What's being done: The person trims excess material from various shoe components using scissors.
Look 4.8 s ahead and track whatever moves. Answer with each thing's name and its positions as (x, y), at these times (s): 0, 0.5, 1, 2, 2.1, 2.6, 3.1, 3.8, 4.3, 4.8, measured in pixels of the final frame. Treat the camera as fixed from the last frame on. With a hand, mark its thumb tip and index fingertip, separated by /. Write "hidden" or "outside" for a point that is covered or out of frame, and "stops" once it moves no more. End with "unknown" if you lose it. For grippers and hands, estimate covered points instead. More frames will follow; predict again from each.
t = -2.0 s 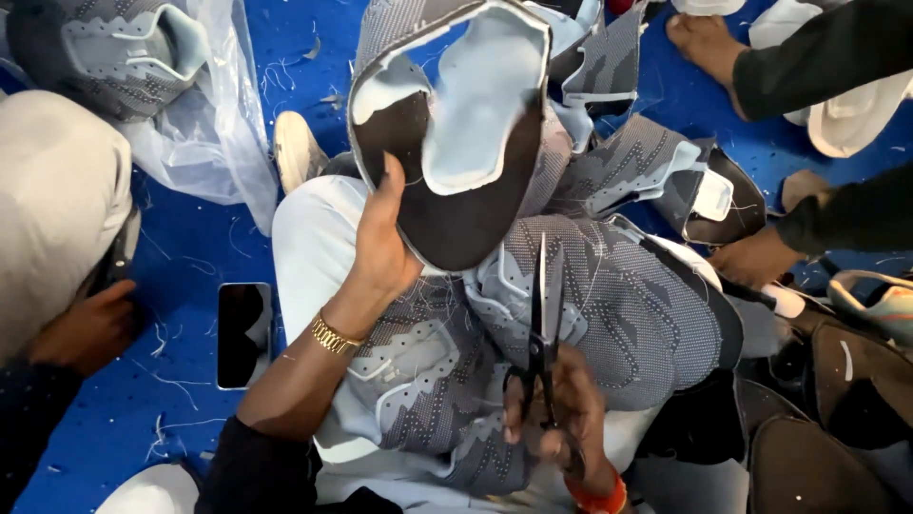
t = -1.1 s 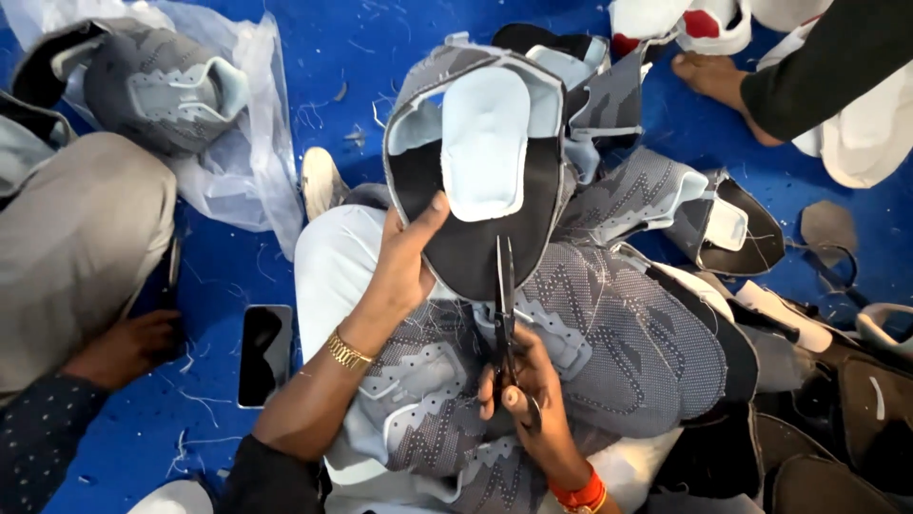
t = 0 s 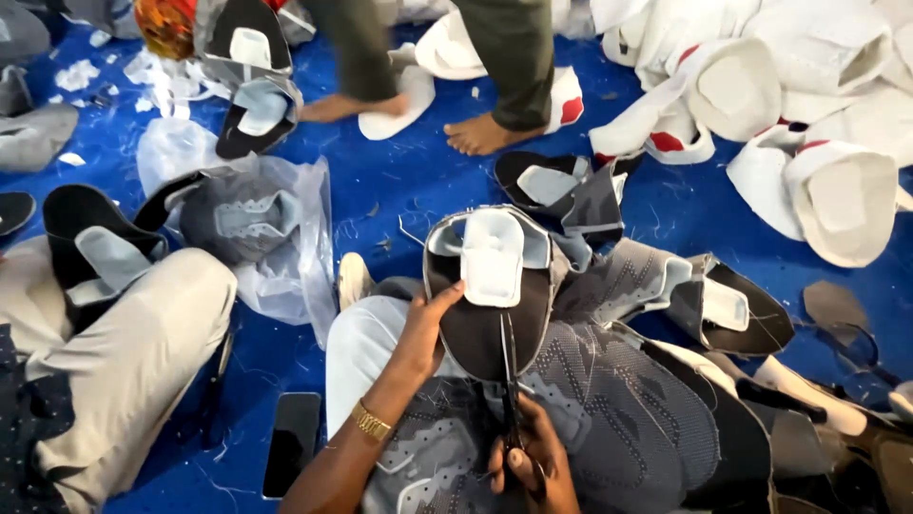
black-handled scissors: (511, 407) (508, 401) (508, 399) (521, 395) (520, 394) (526, 395) (530, 394) (534, 393) (536, 388) (537, 385)
grey knit shoe upper: (489, 290) (485, 286) (486, 284) (467, 241) (472, 245) (490, 263) (504, 284) (508, 256) stops
left hand: (459, 287)/(465, 273) (456, 286)/(460, 271) (456, 283)/(459, 269) (429, 271)/(434, 252) (433, 273)/(437, 257) (441, 274)/(449, 258) (453, 280)/(464, 264) (467, 266)/(446, 214) (463, 272)/(449, 227) (463, 274)/(453, 231)
right hand: (511, 448)/(511, 397) (505, 450)/(511, 395) (504, 445)/(511, 392) (524, 449)/(521, 387) (521, 446)/(518, 386) (523, 446)/(523, 388) (524, 445)/(527, 385) (532, 449)/(532, 390) (536, 441)/(535, 387) (539, 441)/(540, 388)

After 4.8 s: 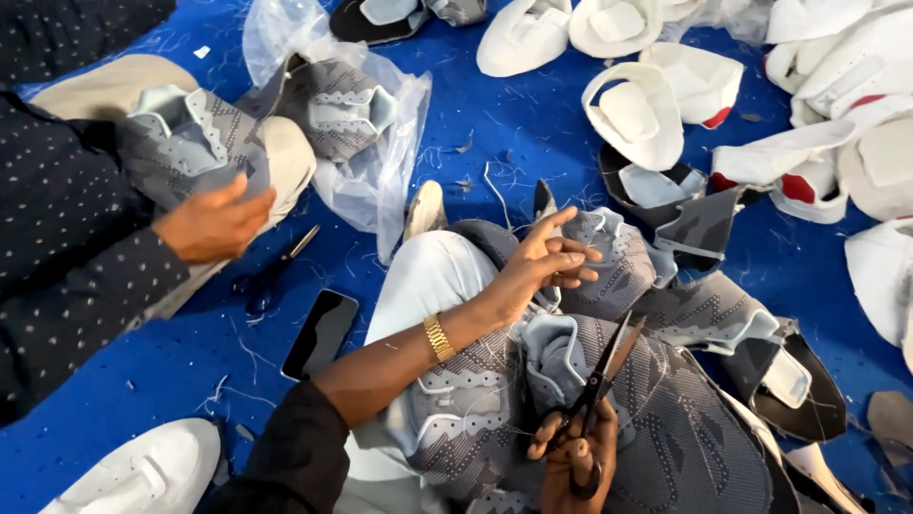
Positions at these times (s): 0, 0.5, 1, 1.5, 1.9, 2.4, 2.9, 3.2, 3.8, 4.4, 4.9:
left hand: (574, 254)/(572, 209) (576, 252)/(575, 209) (576, 252)/(576, 209) (574, 251)/(576, 209) (576, 253)/(578, 208) (585, 270)/(589, 213) (587, 277)/(594, 216) (588, 279)/(595, 217) (590, 288)/(601, 225) (597, 351)/(628, 295) (588, 368)/(623, 311)
right hand: (582, 440)/(592, 393) (588, 437)/(597, 388) (587, 431)/(599, 384) (587, 423)/(600, 383) (586, 423)/(600, 382) (585, 418)/(595, 380) (583, 420)/(595, 382) (583, 417)/(595, 380) (581, 418)/(594, 380) stops

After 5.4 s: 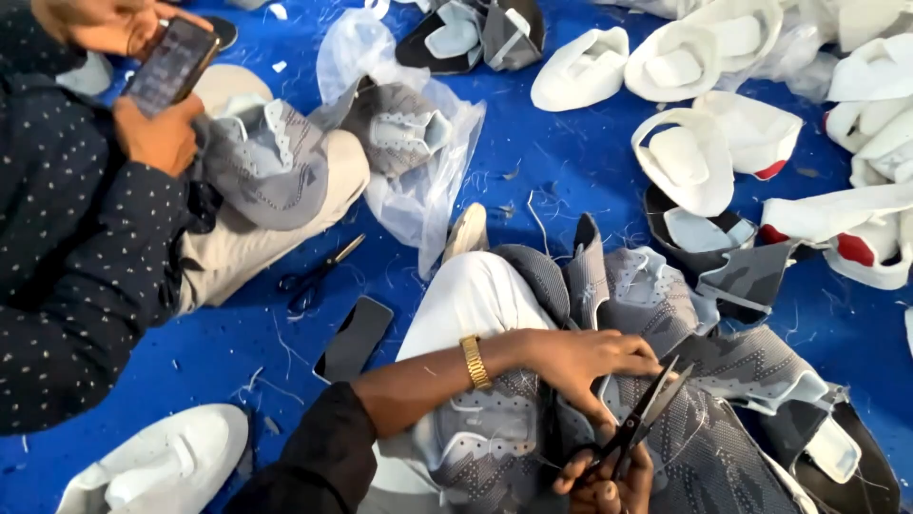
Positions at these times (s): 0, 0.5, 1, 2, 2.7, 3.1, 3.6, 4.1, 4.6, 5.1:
black-handled scissors: (629, 430) (628, 459) (633, 465) (648, 483) (632, 474) (652, 468) (631, 463) (645, 476) outside (665, 477)
grey knit shoe upper: (673, 440) (661, 443) (663, 354) (642, 307) (623, 293) (617, 289) (612, 284) (595, 287) (597, 302) (589, 336)
grey knit shoe upper: hidden hidden (718, 385) (682, 288) (667, 287) (664, 288) (663, 293) (648, 308) (643, 331) (693, 435)
grey knit shoe upper: hidden hidden (633, 506) (665, 497) (672, 505) (670, 504) (674, 481) stops
left hand: (605, 432)/(665, 371) (604, 398)/(676, 382) (631, 293)/(645, 258) (609, 261)/(614, 222) (592, 253)/(598, 221) (588, 253)/(597, 224) (586, 250)/(594, 226) (583, 253)/(591, 238) (593, 266)/(602, 247) (615, 289)/(624, 276)
right hand: (612, 481)/(628, 430) (587, 491)/(623, 444) unknown

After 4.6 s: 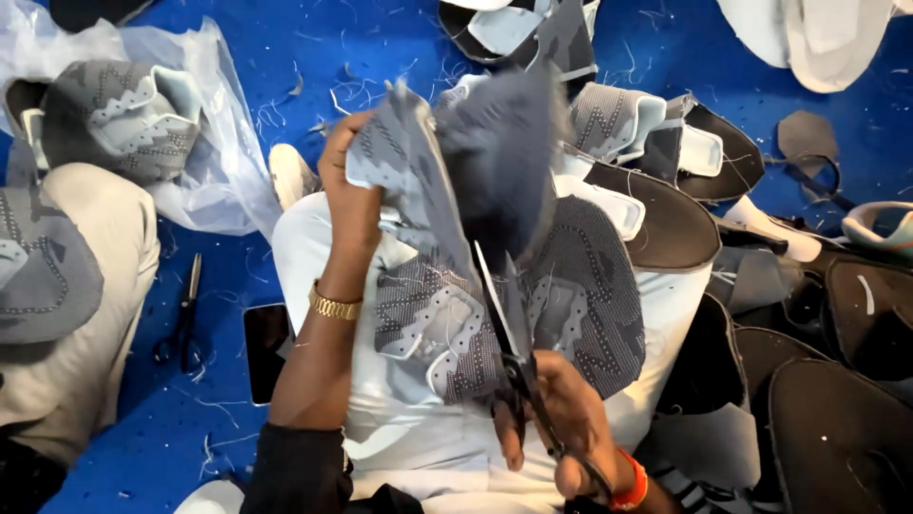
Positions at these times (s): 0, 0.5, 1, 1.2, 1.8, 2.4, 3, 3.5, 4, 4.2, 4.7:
black-handled scissors: (519, 371) (534, 310) (517, 334) (555, 294) (566, 308) (508, 341) (503, 332) (507, 313) (523, 390) (531, 325) (524, 365)
grey knit shoe upper: (407, 178) (417, 220) (336, 168) (278, 155) (433, 283) (439, 268) (437, 291) (466, 277) (501, 140) (560, 128) (472, 258)
grey knit shoe upper: (502, 157) (579, 226) (573, 219) (589, 181) (594, 90) (589, 112) stops
left hand: (377, 144)/(370, 119) (410, 156)/(409, 137) (398, 162)/(389, 144) (399, 168)/(388, 143) (450, 204)/(498, 201) (434, 272)/(443, 229) (404, 346)/(343, 295) (457, 310)/(439, 272) (496, 264)/(495, 246) (477, 219)/(483, 185) (413, 242)/(407, 205)
right hand: (572, 483)/(509, 366) (576, 359)/(531, 294) (579, 382)/(510, 337) (593, 335)/(543, 300) (555, 405)/(574, 306) (533, 413)/(505, 343) (503, 401)/(502, 333) (496, 361)/(514, 312) (490, 373)/(495, 316) (509, 372)/(522, 323) (519, 434)/(521, 355)

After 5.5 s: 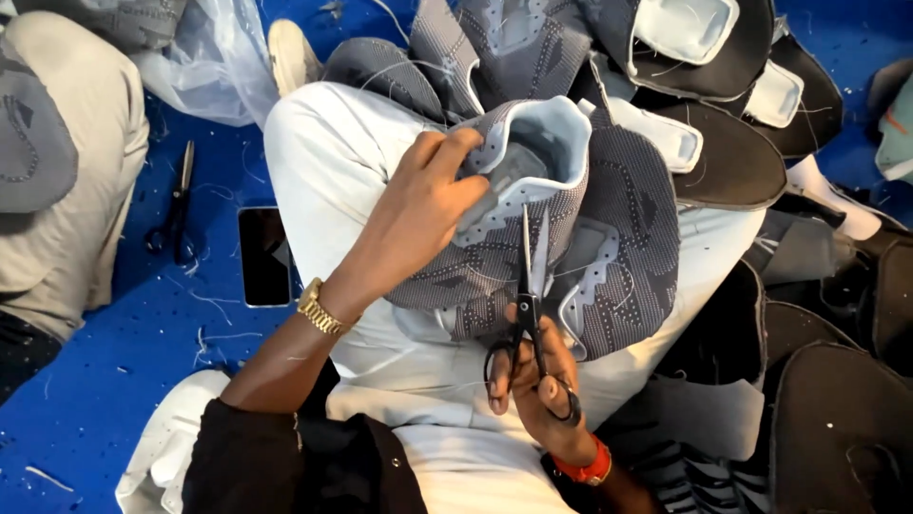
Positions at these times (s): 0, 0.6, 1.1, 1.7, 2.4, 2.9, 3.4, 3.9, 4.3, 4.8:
black-handled scissors: (529, 311) (494, 286) (491, 317) (472, 304) (503, 321) (501, 342) (494, 328) (481, 326) (480, 324) (529, 319)
grey knit shoe upper: (492, 207) (491, 206) (484, 205) (492, 205) (497, 227) (500, 230) (502, 201) (498, 200) (503, 205) (490, 208)
left hand: (459, 204)/(484, 183) (454, 198)/(468, 189) (422, 228)/(416, 197) (423, 219)/(413, 216) (488, 286)/(469, 236) (452, 252)/(454, 253) (452, 223)/(442, 227) (451, 220)/(441, 225) (446, 217)/(438, 222) (471, 220)/(486, 205)
right hand: (553, 385)/(514, 308) (516, 343)/(484, 294) (527, 377)/(481, 317) (514, 347)/(462, 311) (512, 377)/(508, 334) (519, 409)/(503, 351) (533, 376)/(483, 338) (514, 378)/(472, 335) (503, 377)/(471, 333) (529, 392)/(512, 319)

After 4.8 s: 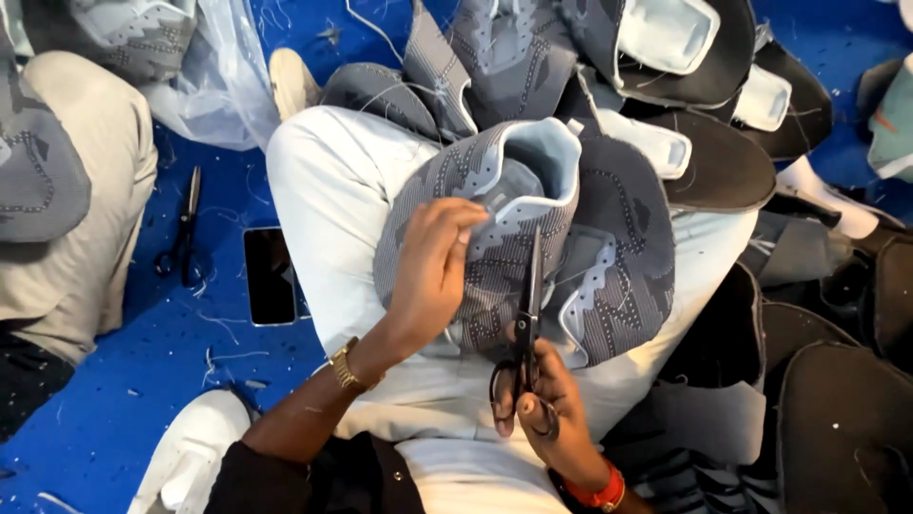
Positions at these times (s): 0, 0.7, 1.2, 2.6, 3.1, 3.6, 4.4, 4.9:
black-handled scissors: (526, 328) (548, 340) (526, 336) (509, 307) (502, 308) (510, 309) (481, 308) (495, 290)
grey knit shoe upper: (482, 221) (518, 168) (479, 190) (473, 188) (475, 189) (477, 188) (477, 190) (468, 182)
left hand: (464, 234)/(478, 219) (490, 267)/(465, 184) (433, 206)/(413, 143) (488, 206)/(480, 203) (477, 206)/(472, 203) (477, 219)/(469, 215) (427, 191)/(421, 196) (439, 209)/(435, 162)
right hand: (528, 400)/(510, 329) (510, 400)/(535, 340) (511, 409)/(517, 336) (544, 357)/(496, 319) (524, 348)/(493, 316) (545, 357)/(499, 316) (498, 350)/(473, 317) (525, 340)/(482, 292)

